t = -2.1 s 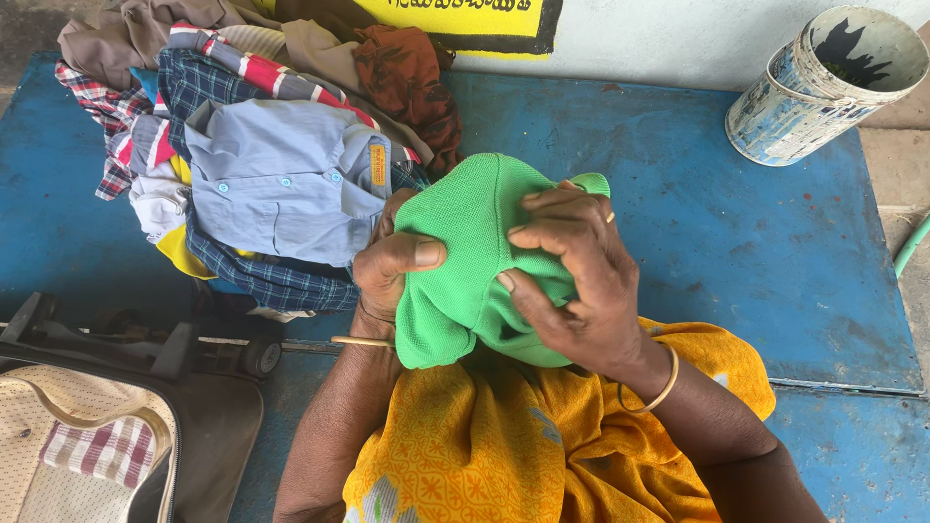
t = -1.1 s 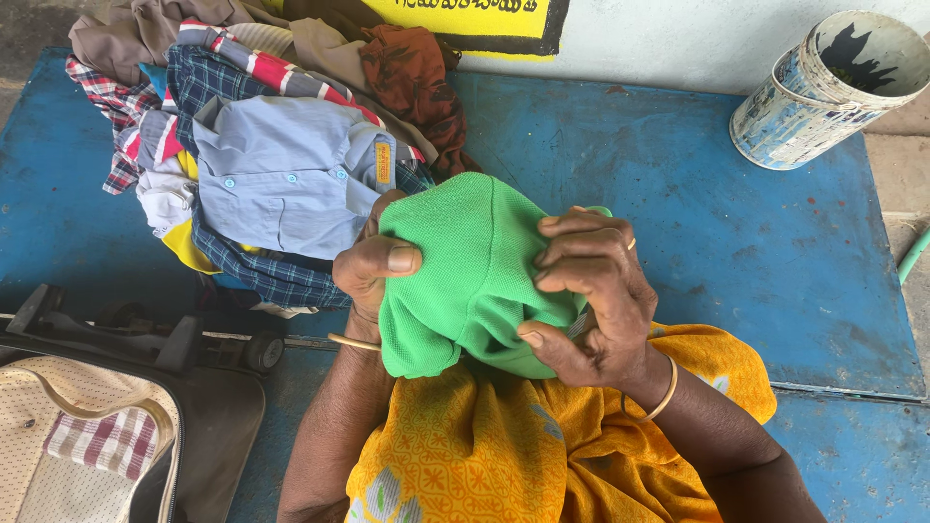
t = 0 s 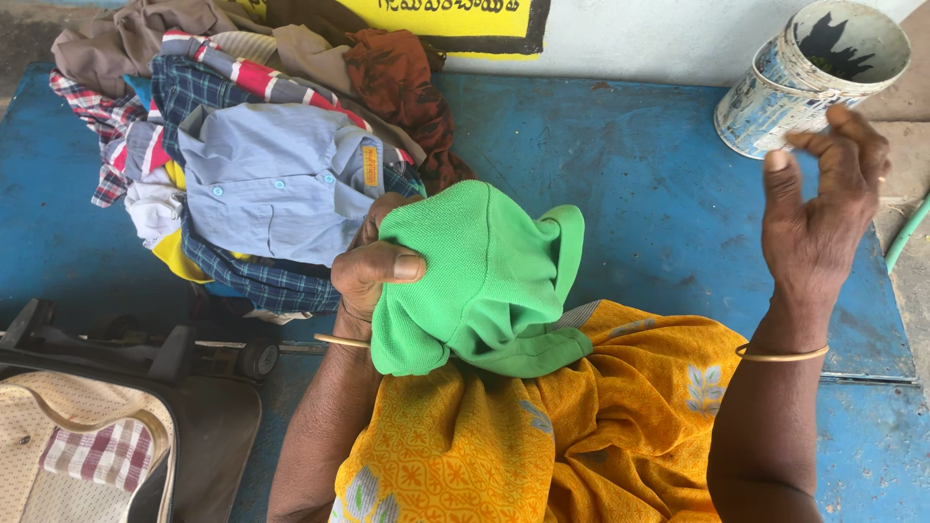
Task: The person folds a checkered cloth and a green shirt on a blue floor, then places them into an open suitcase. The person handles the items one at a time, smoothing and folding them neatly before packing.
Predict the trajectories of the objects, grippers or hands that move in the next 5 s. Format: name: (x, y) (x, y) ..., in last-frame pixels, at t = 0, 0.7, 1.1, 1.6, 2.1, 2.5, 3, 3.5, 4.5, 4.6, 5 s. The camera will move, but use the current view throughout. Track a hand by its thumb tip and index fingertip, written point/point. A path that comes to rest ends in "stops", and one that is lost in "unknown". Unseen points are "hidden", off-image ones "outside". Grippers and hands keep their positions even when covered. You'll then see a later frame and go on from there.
green polo shirt: (482, 280) (572, 194) (664, 125) (550, 281) (532, 295) (538, 289) (522, 300) (522, 297) (530, 301) (532, 299) (542, 172)
left hand: (399, 258)/(416, 234) (491, 208)/(483, 207) (492, 122)/(486, 103) (487, 209)/(518, 201) (530, 234)/(557, 174) (531, 215)/(546, 199) (529, 226)/(535, 225) (525, 209)/(530, 215) (545, 249)/(551, 228) (555, 238)/(560, 208) (526, 53)/(524, 45)
right hand: (769, 155)/(792, 141) (709, 94)/(717, 106) (847, 54)/(851, 43) (626, 365)/(617, 334) (538, 254)/(563, 222) (567, 234)/(563, 227) (537, 261)/(523, 234) (549, 259)/(560, 254) (552, 235)/(573, 237) (557, 230)/(572, 226) (519, 292)/(535, 254)

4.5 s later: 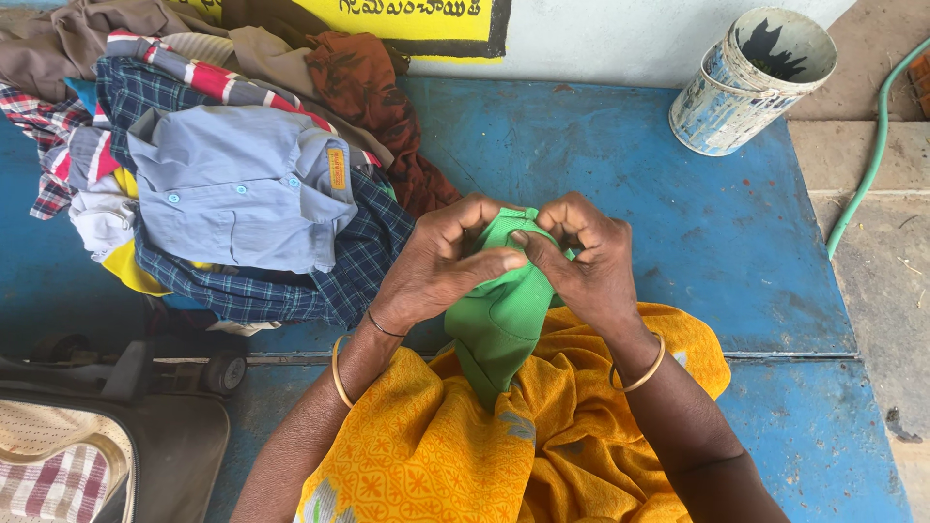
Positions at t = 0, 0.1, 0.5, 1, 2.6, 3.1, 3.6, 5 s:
green polo shirt: (501, 302) (503, 300) (505, 175) (485, 133) (682, 53) (641, 52) (610, 51) (686, 95)
left hand: (513, 250)/(517, 229) (522, 239)/(526, 209) (484, 59)/(482, 52) outside outside unknown
right hand: (519, 237)/(540, 238) (524, 231)/(538, 227) (490, 295)/(504, 256) (523, 260)/(529, 231) (890, 9)/outside unknown

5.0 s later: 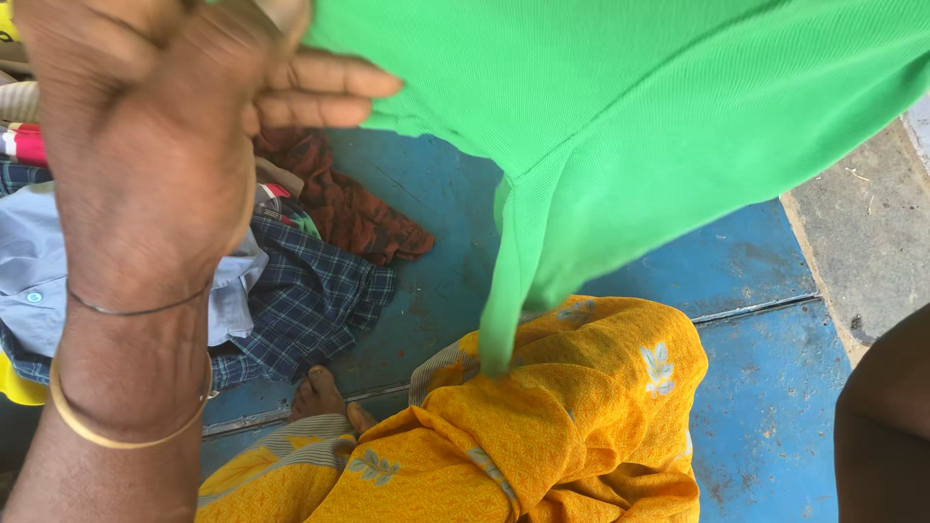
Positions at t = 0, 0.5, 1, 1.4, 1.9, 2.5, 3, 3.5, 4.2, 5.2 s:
green polo shirt: (610, 116) (529, 143) (493, 155) (486, 223) (487, 211) (481, 206) (474, 197) (473, 214) (468, 216) (510, 187)

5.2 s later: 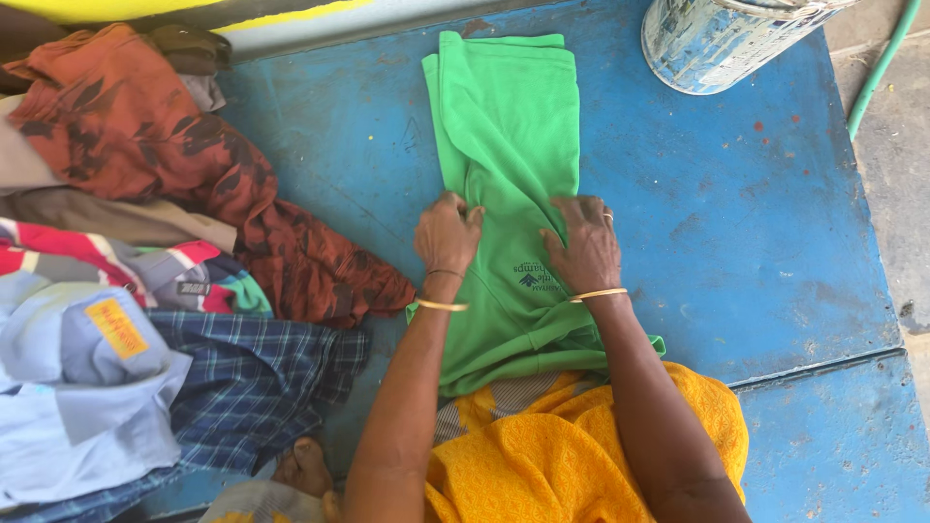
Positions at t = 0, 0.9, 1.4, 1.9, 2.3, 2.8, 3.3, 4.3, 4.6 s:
green polo shirt: (516, 218) (521, 243) (510, 268) (513, 278) (512, 291) (517, 290) (534, 264) (517, 242) (512, 222)
left hand: (479, 208)/(462, 208) (459, 346)/(417, 314) (441, 363)/(404, 334) (453, 414)/(452, 380) (409, 388)/(417, 374) (405, 350)/(417, 335) (542, 256)/(548, 239) (466, 277)/(450, 254) (458, 274)/(443, 253)
right hand: (545, 235)/(555, 198) (600, 262)/(621, 231) (584, 395)/(615, 311) (604, 379)/(618, 310) (595, 412)/(580, 376) (583, 412)/(577, 388) (591, 395)/(580, 381) (631, 174)/(600, 176) (564, 232)/(573, 206)

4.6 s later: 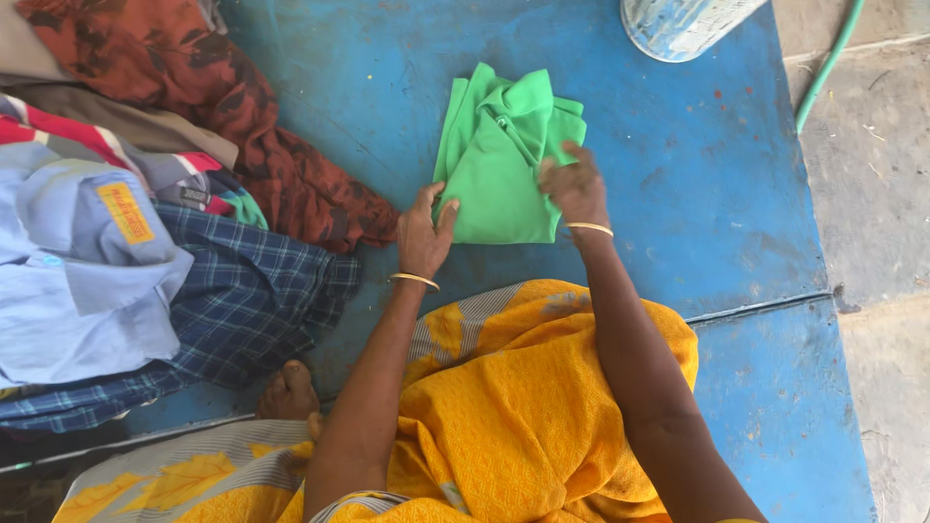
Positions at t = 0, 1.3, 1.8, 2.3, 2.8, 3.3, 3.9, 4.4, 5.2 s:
green polo shirt: (506, 164) (510, 172) (550, 141) (525, 190) (497, 197) (496, 199) (486, 206) stops
left hand: (455, 206)/(441, 188) (523, 282)/(522, 216) (553, 184)/(531, 187) (461, 163)/(469, 182) (464, 213)/(448, 180) (457, 209)/(416, 177) (455, 213)/(403, 181) (464, 194)/(428, 164) (452, 220)/(422, 182)
right hand: (552, 177)/(561, 156) (541, 157)/(548, 117) (684, 170)/(688, 160) (697, 171)/(695, 162) (463, 216)/(460, 181) (552, 167)/(575, 135) (526, 170)/(540, 139) (494, 182)/(508, 149) (544, 169)/(564, 141)

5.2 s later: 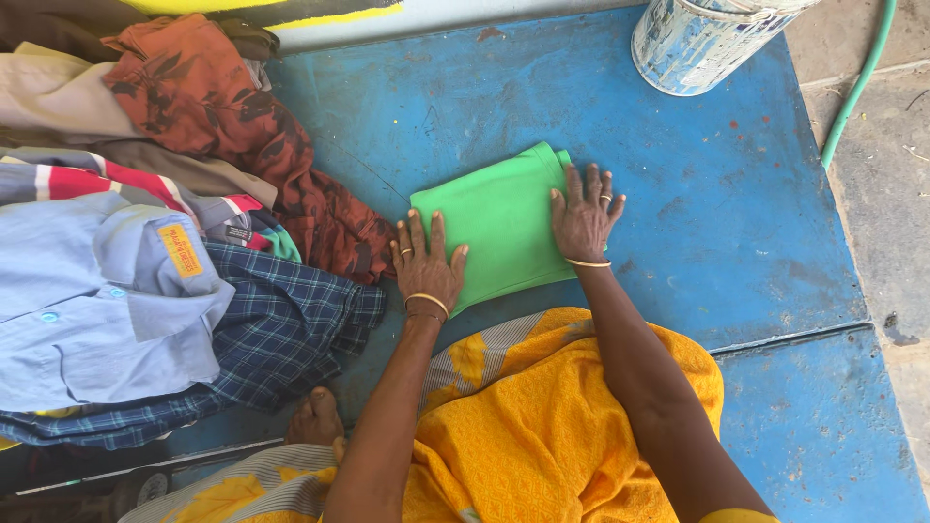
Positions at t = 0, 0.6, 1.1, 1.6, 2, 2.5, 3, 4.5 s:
green polo shirt: (497, 228) (492, 223) (497, 227) (508, 209) (561, 186) (525, 247) (513, 251) (512, 227)
left hand: (463, 247)/(433, 212) (468, 260)/(437, 224) (436, 238)/(403, 217) (459, 208)/(448, 199) (543, 236)/(556, 228) (476, 292)/(489, 271) (495, 288)/(476, 248) (529, 246)/(497, 197)
right hand: (554, 193)/(572, 166) (533, 204)/(545, 173) (581, 189)/(602, 161) (542, 222)/(550, 243) (576, 200)/(567, 172) (598, 190)/(619, 169) (502, 237)/(504, 213) (533, 195)/(516, 220)

